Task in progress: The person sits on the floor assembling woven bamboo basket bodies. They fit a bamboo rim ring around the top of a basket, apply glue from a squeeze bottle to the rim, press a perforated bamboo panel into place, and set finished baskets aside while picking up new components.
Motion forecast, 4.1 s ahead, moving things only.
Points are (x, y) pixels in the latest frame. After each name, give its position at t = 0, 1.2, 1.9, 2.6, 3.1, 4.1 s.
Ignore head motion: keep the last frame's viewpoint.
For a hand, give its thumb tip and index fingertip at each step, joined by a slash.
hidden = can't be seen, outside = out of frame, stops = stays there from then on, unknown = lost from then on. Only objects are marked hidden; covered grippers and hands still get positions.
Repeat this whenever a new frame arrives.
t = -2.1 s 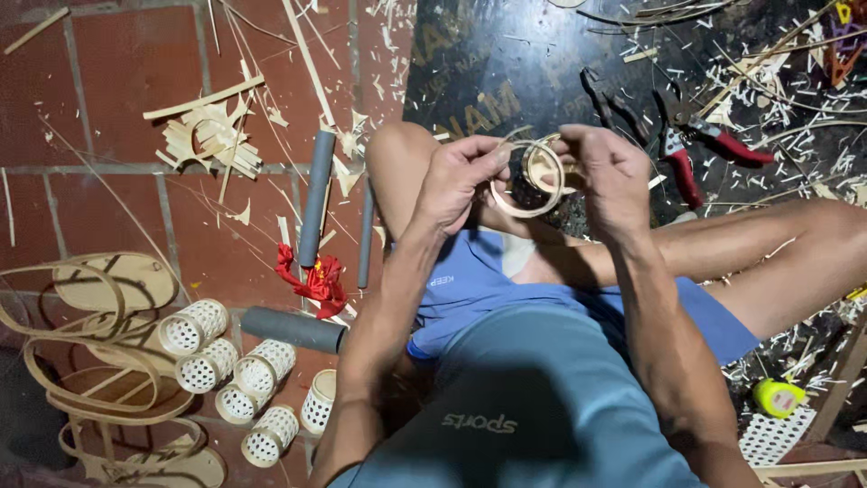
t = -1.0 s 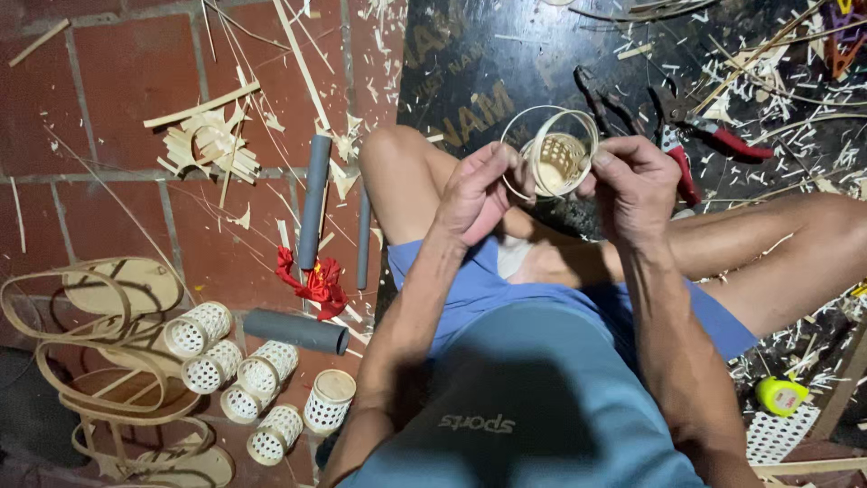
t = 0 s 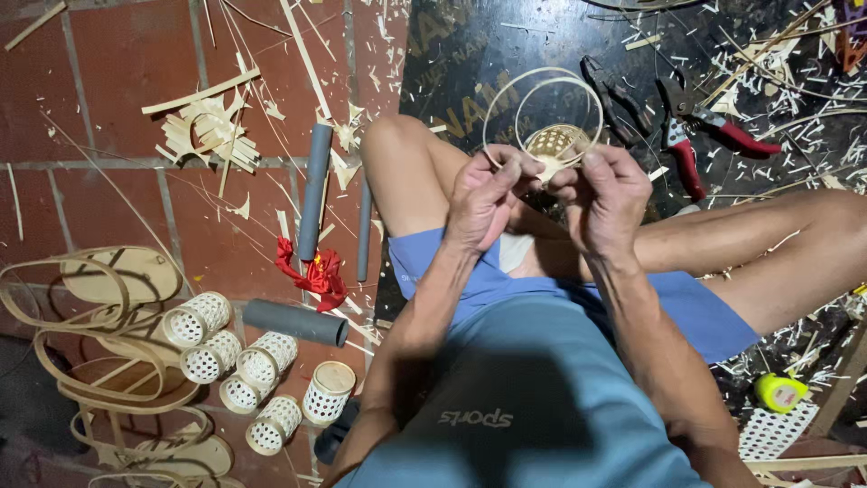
thin coiled bamboo strip: (545, 122) (509, 83) outside outside outside (494, 13)
red-handled pruning shears: (695, 133) (695, 133) (681, 136) (623, 132) (573, 90) (684, 118)
left hand: (504, 160)/(517, 156) (507, 131)/(509, 122) (437, 26)/(450, 28) (509, 31)/(509, 17) (515, 16)/(511, 13) outside
right hand: (597, 154)/(586, 150) (617, 125)/(619, 114) (660, 169)/(707, 110) (607, 165)/(622, 103) (566, 133)/(568, 78) (666, 137)/(706, 84)

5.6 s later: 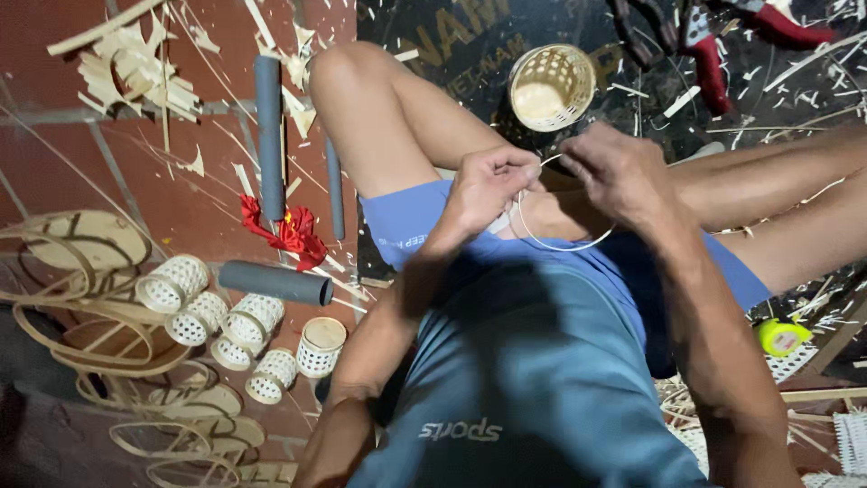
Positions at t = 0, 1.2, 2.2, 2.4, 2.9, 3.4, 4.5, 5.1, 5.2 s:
small woven bamboo basket: (551, 88) (559, 105) (577, 109) (556, 104) (533, 108) (556, 135) (565, 140) stops
thin coiled bamboo strip: (565, 206) (631, 183) (661, 214) (650, 215) (604, 207) (571, 173) (571, 156) (575, 150) (576, 151)
left hand: (532, 171)/(539, 167) (513, 103)/(520, 87) (504, 106)/(513, 82) (502, 109)/(504, 78) (517, 148)/(511, 92) (536, 139)/(541, 106) (530, 134)/(535, 116) stops
right hand: (567, 164)/(571, 152) (652, 128)/(651, 128) (684, 147)/(680, 148) (672, 150)/(670, 150) (616, 159)/(617, 157) (593, 119)/(593, 118) (595, 111)/(593, 109) (581, 114)/(578, 106) (577, 114)/(574, 106)

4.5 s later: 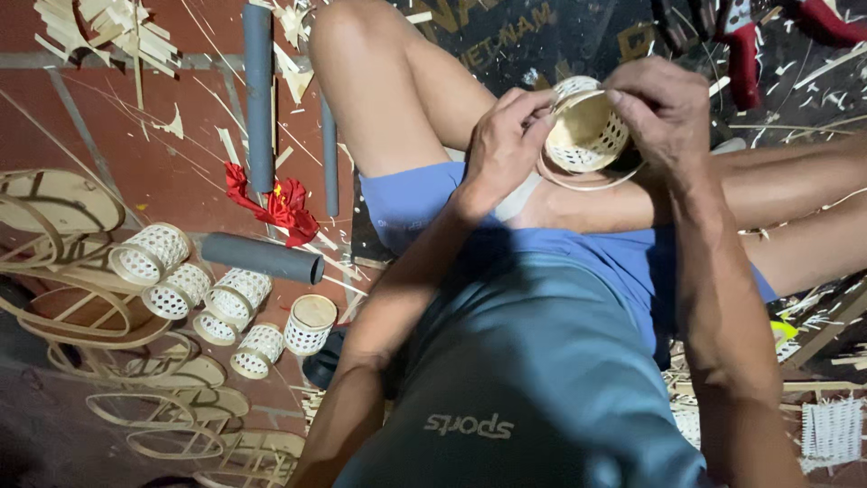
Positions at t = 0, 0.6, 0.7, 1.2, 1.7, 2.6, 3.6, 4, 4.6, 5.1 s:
small woven bamboo basket: (584, 126) (586, 128) (586, 128) (582, 132) (581, 130) (568, 118) (556, 109) (554, 112) (575, 121) (580, 126)
thin coiled bamboo strip: (588, 144) (593, 138) (593, 138) (593, 147) (581, 158) (578, 154) (560, 140) (555, 128) (588, 153) (611, 156)
left hand: (547, 117)/(554, 97) (546, 117)/(558, 99) (547, 116)/(558, 99) (559, 106)/(560, 99) (564, 108)/(557, 103) (555, 89)/(552, 86) (555, 73)/(548, 68) (549, 70)/(547, 69) (559, 98)/(563, 87) (567, 94)/(565, 92)
right hand: (619, 97)/(616, 95) (604, 99)/(603, 90) (599, 99)/(598, 90) (592, 100)/(594, 92) (606, 92)/(609, 93) (587, 79)/(590, 74) (577, 94)/(595, 73) (579, 75)/(587, 61) (600, 82)/(604, 76) (625, 89)/(625, 102)

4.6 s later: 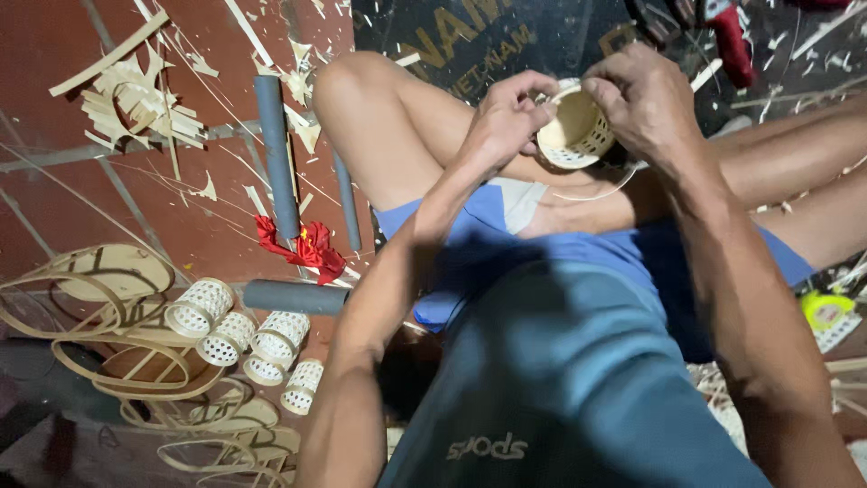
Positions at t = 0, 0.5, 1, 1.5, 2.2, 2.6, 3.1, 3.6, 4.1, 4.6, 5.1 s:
small woven bamboo basket: (573, 126) (579, 130) (581, 135) (586, 136) (587, 147) (576, 115) (579, 121) (579, 121) (581, 138) (573, 143) (569, 140)
thin coiled bamboo strip: (591, 155) (615, 154) (615, 163) (622, 163) (615, 173) (596, 86) (613, 123) (613, 123) (628, 164) (610, 170) (605, 170)
left hand: (553, 107)/(556, 96) (561, 103)/(559, 100) (559, 114)/(556, 116) (563, 113)/(557, 115) (577, 115)/(569, 115) (545, 103)/(546, 100) (543, 116)/(546, 111) (544, 115)/(545, 114) (549, 129)/(548, 123) (557, 123)/(551, 114) (549, 125)/(543, 117)
right hand: (590, 86)/(593, 80) (616, 89)/(619, 100) (610, 98)/(609, 95) (609, 100)/(610, 95) (571, 110)/(584, 95) (574, 103)/(582, 93) (551, 98)/(554, 106) (555, 104)/(554, 106) (589, 106)/(593, 96) (583, 112)/(579, 104) (582, 111)/(586, 108)

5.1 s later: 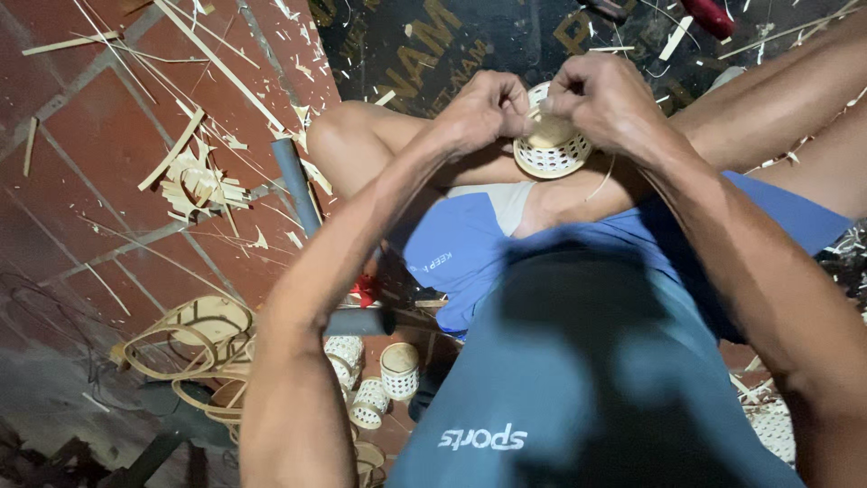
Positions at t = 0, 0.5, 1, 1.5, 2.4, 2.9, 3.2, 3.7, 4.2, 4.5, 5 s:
small woven bamboo basket: (553, 131) (551, 128) (549, 120) (560, 120) (560, 127) (560, 127) (569, 120) (586, 128) (588, 129) (586, 130) (581, 131)
thin coiled bamboo strip: (596, 153) (593, 152) (580, 70) (594, 97) (556, 103) (594, 110) (578, 80) (575, 99) (585, 94) (584, 92) (576, 101)
left hand: (530, 122)/(523, 116) (526, 123)/(521, 119) (528, 114)/(527, 110) (529, 125)/(529, 119) (528, 125)/(525, 121) (539, 100)/(541, 100) (539, 101)/(544, 97) (547, 131)/(548, 123) (573, 102)/(573, 101) stops
right hand: (557, 102)/(561, 97) (560, 88)/(560, 84) (564, 77)/(569, 77) (533, 111)/(537, 117) (552, 92)/(558, 79) (569, 87)/(567, 85) (589, 73)/(587, 74) (586, 87)/(593, 85) (599, 87)/(596, 88) (600, 89)/(601, 85) (590, 100)/(610, 104)

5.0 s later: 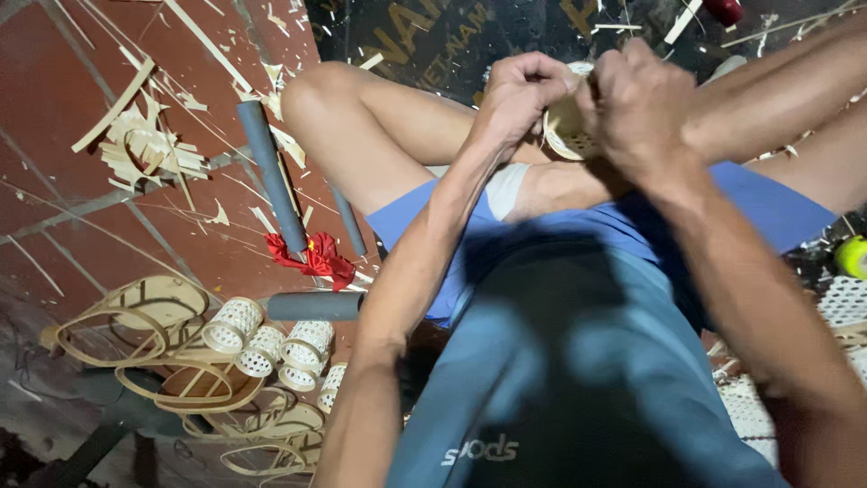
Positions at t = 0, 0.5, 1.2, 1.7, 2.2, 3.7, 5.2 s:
small woven bamboo basket: (576, 114) (583, 114) (584, 119) (586, 113) (586, 112) (557, 86) (554, 102)
thin coiled bamboo strip: (574, 81) (586, 60) (577, 81) (587, 75) (585, 73) hidden hidden
left hand: (569, 82)/(572, 77) (568, 84)/(568, 81) (565, 87)/(564, 85) (566, 97)/(573, 67) (570, 87)/(578, 68) (539, 124)/(517, 69) (501, 112)/(513, 91)
right hand: (591, 81)/(611, 86) (599, 46)/(603, 35) (589, 80)/(585, 72) (600, 84)/(598, 70) (603, 77)/(600, 71) (569, 120)/(587, 58) (618, 63)/(609, 62)

